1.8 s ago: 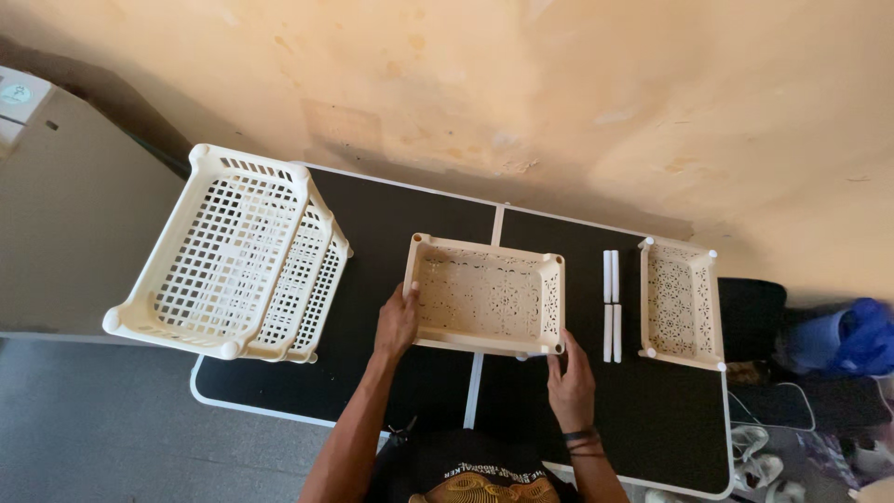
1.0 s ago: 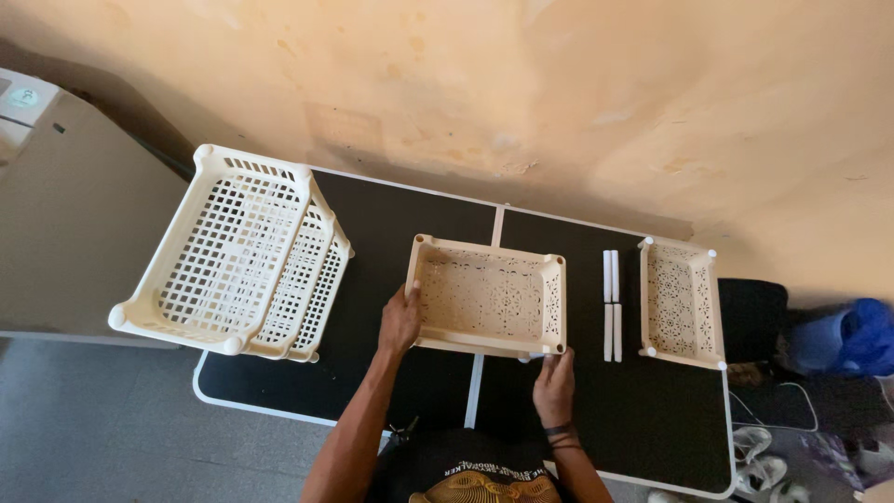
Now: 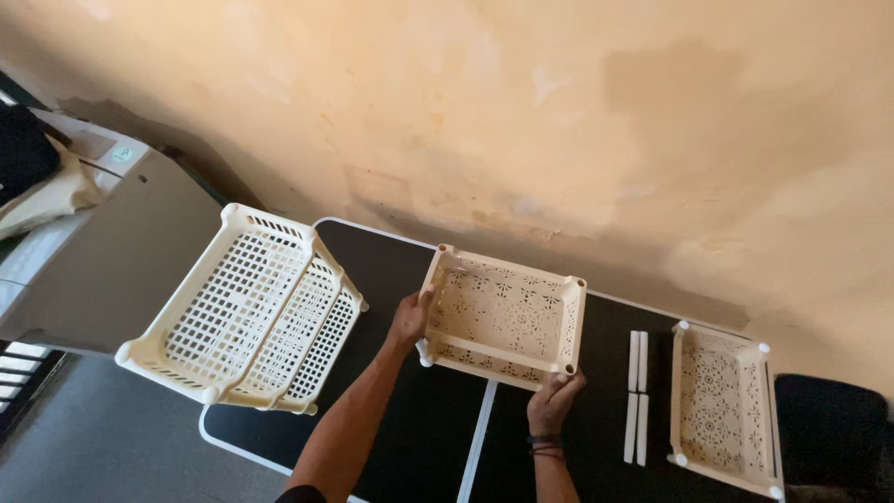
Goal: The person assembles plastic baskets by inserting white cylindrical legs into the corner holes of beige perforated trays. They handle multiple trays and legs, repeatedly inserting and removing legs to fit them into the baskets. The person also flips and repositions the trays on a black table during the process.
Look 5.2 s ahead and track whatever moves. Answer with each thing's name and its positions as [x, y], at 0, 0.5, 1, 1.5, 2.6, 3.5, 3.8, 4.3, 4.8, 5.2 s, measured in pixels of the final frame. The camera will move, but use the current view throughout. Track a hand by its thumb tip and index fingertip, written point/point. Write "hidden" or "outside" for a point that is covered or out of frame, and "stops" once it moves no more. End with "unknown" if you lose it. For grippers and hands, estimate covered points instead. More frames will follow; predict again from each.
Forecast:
beige perforated plastic tray: [503, 312] [503, 298] [505, 319] [513, 312] [477, 374] [468, 392] [465, 392] [462, 393] [454, 390] [469, 379]
left hand: [430, 287]/[436, 292] [434, 275]/[436, 281] [438, 293]/[441, 304] [444, 276]/[438, 276] [406, 323]/[415, 305] [382, 378]/[383, 336] [378, 376]/[380, 336] [373, 381]/[383, 347] [369, 372]/[381, 351] [383, 357]/[393, 337]
right hand: [562, 374]/[567, 363] [576, 368]/[586, 348] [573, 303]/[585, 296] [582, 301]/[595, 292] [558, 386]/[597, 354] [554, 435]/[580, 399] [550, 437]/[576, 400] [548, 439]/[568, 401] [529, 461]/[561, 404] [528, 444]/[580, 404]

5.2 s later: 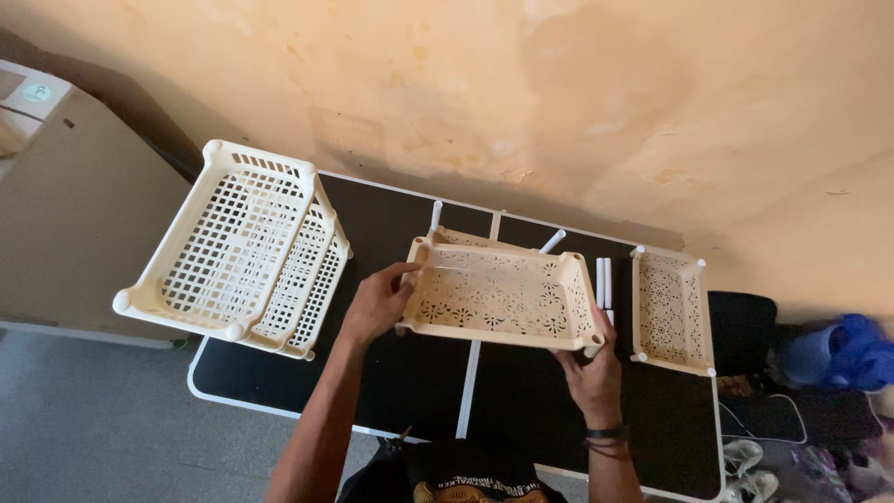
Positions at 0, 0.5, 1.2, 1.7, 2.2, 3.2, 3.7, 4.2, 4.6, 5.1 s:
beige perforated plastic tray: [496, 296] [512, 290] [499, 284] [507, 293] [505, 295] [509, 299] [537, 295] [535, 282] [528, 280] [527, 282]
left hand: [412, 283]/[414, 265] [461, 305]/[412, 243] [454, 281]/[407, 230] [462, 343]/[433, 251] [461, 348]/[432, 256] [428, 281]/[423, 255] [451, 222]/[484, 223] [475, 206]/[507, 213] [470, 205]/[494, 215] [465, 210]/[491, 216]
right hand: [553, 346]/[597, 307] [588, 301]/[594, 302] [509, 352]/[573, 295] [521, 354]/[581, 297] [520, 354]/[578, 298] [549, 401]/[601, 338] [510, 396]/[558, 378] [452, 377]/[492, 352] [448, 377]/[478, 350] [453, 371]/[477, 345]

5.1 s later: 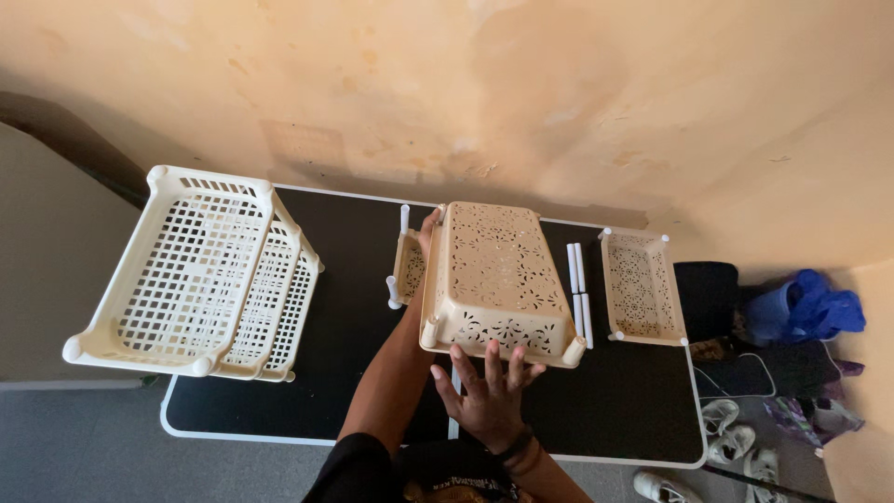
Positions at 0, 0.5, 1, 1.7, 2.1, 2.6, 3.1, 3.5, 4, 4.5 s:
beige perforated plastic tray: [501, 277] [505, 257] [496, 287] [504, 296] [505, 297] [508, 269] [499, 274] [496, 275] [485, 289] [478, 286]
left hand: [434, 209]/[460, 213] [399, 214]/[405, 202] [575, 394]/[582, 364] [569, 396]/[603, 376] [569, 413]/[581, 372] [447, 319]/[416, 269] [431, 307]/[410, 257] [430, 319]/[405, 259] [388, 274]/[394, 287] [381, 282]/[400, 276]
right hand: [435, 374]/[456, 346] [556, 352]/[608, 311] [561, 300]/[518, 278] [545, 313]/[501, 301] [543, 301]/[500, 289] [609, 317]/[599, 278] [575, 336]/[589, 301] [582, 334]/[588, 288] [595, 319]/[583, 287] [572, 321]/[561, 302]

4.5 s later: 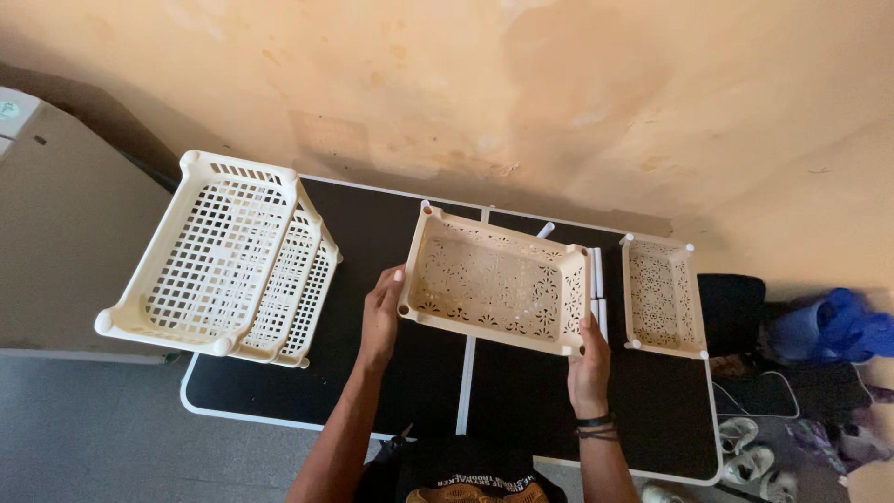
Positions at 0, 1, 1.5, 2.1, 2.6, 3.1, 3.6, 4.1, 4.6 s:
beige perforated plastic tray: [493, 282] [497, 285] [507, 292] [502, 303] [504, 296] [504, 290] [502, 284] [510, 284] [512, 298]
left hand: [397, 273]/[416, 269] [384, 279]/[413, 260] [406, 293]/[421, 265] [399, 288]/[414, 287] [391, 283]/[417, 275] [400, 291]/[412, 276] [392, 287]/[415, 278] [401, 288]/[427, 277] [417, 319]/[426, 270]
right hand: [587, 321]/[576, 302] [624, 326]/[585, 303] [625, 341]/[604, 311] [593, 327]/[582, 299] [601, 333]/[592, 301] [586, 325]/[586, 312] [607, 328]/[589, 312] [628, 316]/[606, 299] [611, 325]/[604, 302]

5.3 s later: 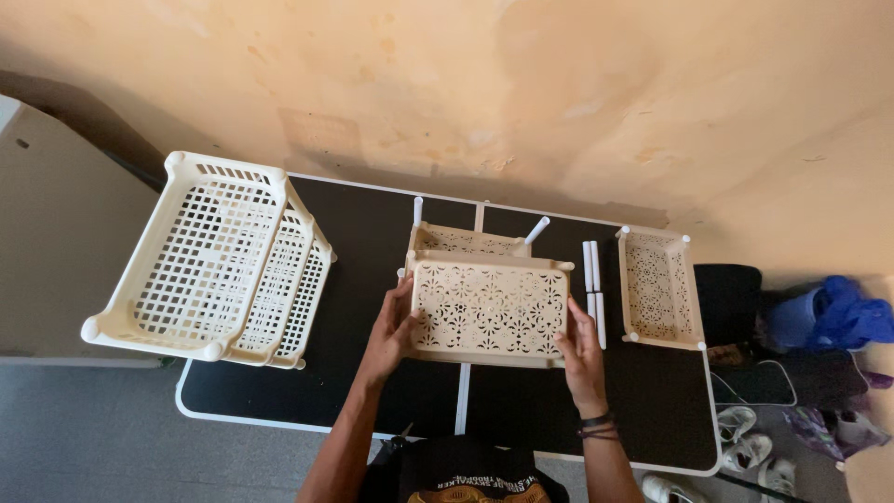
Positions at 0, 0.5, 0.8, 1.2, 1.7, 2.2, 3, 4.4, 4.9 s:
beige perforated plastic tray: [489, 309] [488, 309] [493, 309] [504, 307] [489, 304] [487, 302] [503, 308] [707, 310] [710, 304]
left hand: [418, 312]/[415, 280] [416, 308]/[416, 280] [403, 303]/[414, 273] [376, 284]/[410, 289] [397, 290]/[407, 304] [396, 292]/[409, 308] [414, 296]/[427, 311] [710, 352]/[662, 319] [680, 315]/[656, 296]
right hand: [556, 332]/[569, 300] [552, 335]/[567, 304] [592, 334]/[583, 305] [620, 340]/[595, 325] [580, 325]/[567, 324] [582, 321]/[569, 319] [599, 323]/[582, 321] [761, 367]/[750, 359] [803, 353]/[780, 339]

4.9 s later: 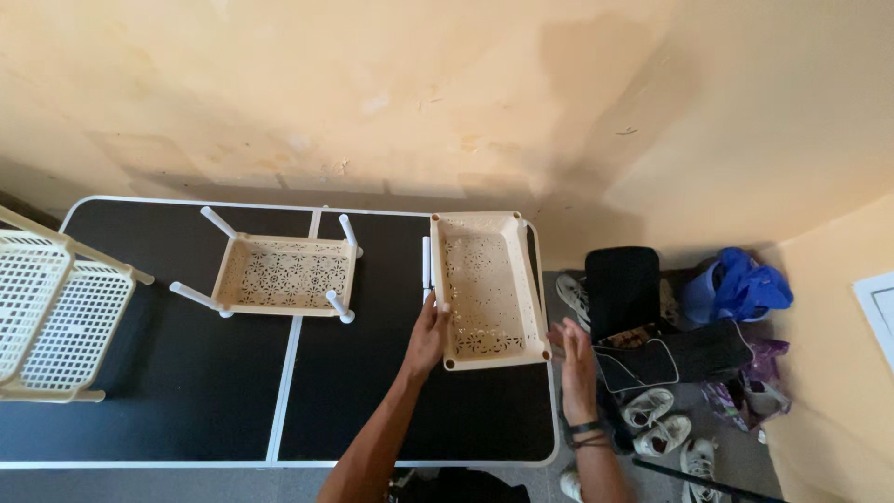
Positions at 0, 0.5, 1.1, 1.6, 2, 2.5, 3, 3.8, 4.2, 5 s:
beige perforated plastic tray: [486, 291] [485, 272] [486, 274] [486, 276] [488, 277] [484, 274] [485, 278] [486, 276] [493, 281] [493, 281]
left hand: [447, 306]/[442, 289] [451, 278]/[446, 267] [455, 287]/[442, 273] [457, 289]/[445, 276] [458, 288]/[446, 275] [456, 288]/[444, 280] [455, 287]/[443, 279] [457, 284]/[449, 289] [470, 295]/[449, 270] [347, 316]/[316, 283]
right hand: [570, 331]/[566, 319] [526, 300]/[534, 277] [525, 303]/[532, 282] [524, 302]/[530, 282] [525, 303]/[530, 284] [523, 299]/[527, 282] [522, 300]/[528, 285] [522, 300]/[529, 288] [528, 305]/[546, 276] [389, 327]/[403, 284]

